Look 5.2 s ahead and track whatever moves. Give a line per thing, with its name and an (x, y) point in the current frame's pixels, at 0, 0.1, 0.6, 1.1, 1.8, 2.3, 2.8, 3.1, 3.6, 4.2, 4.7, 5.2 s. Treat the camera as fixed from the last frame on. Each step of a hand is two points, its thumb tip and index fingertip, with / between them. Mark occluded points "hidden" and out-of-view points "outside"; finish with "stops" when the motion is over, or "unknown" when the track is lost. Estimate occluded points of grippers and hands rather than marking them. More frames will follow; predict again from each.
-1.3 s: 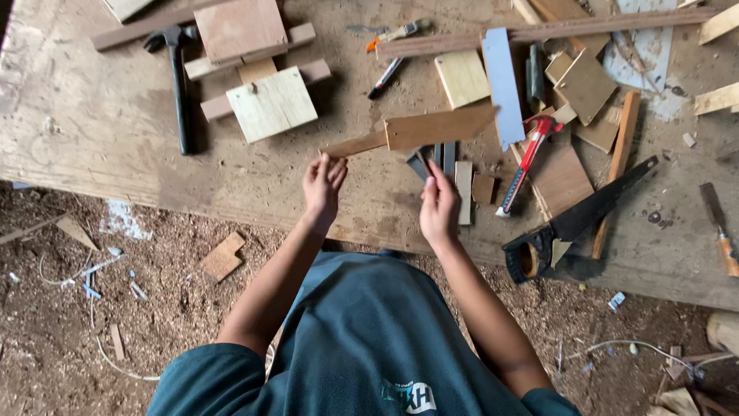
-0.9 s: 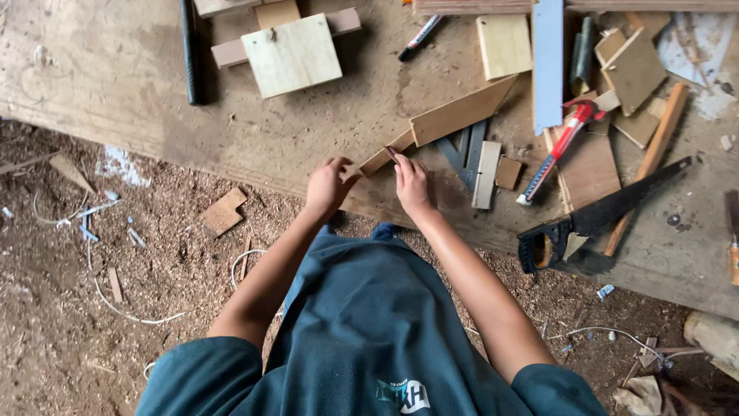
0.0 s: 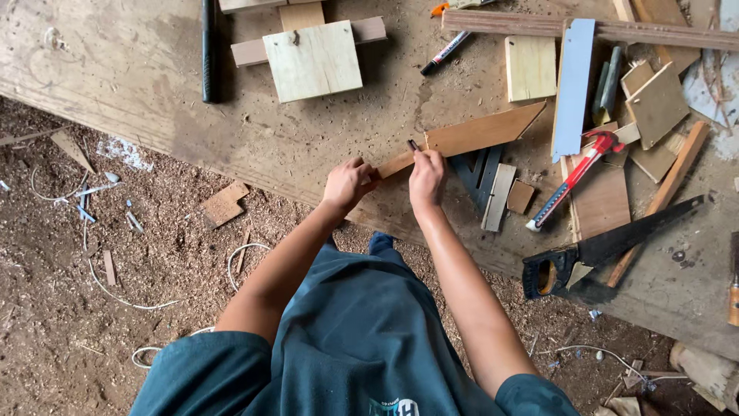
small dark folded sandpaper: (413, 147) (411, 149) (413, 147) (387, 163) (389, 166) (406, 169) (386, 179) (389, 183) (410, 162) (387, 182) (399, 176) (390, 183)
right hand: (415, 159)/(415, 153) (415, 158)/(418, 151) (410, 162)/(417, 149) (392, 170)/(389, 183) (401, 184)/(399, 166) (402, 181)/(407, 191) (404, 192)/(396, 173) (411, 188)/(405, 170) (410, 188)/(404, 170) (398, 180)/(400, 187) (411, 185)/(410, 165) (393, 205)/(390, 199)

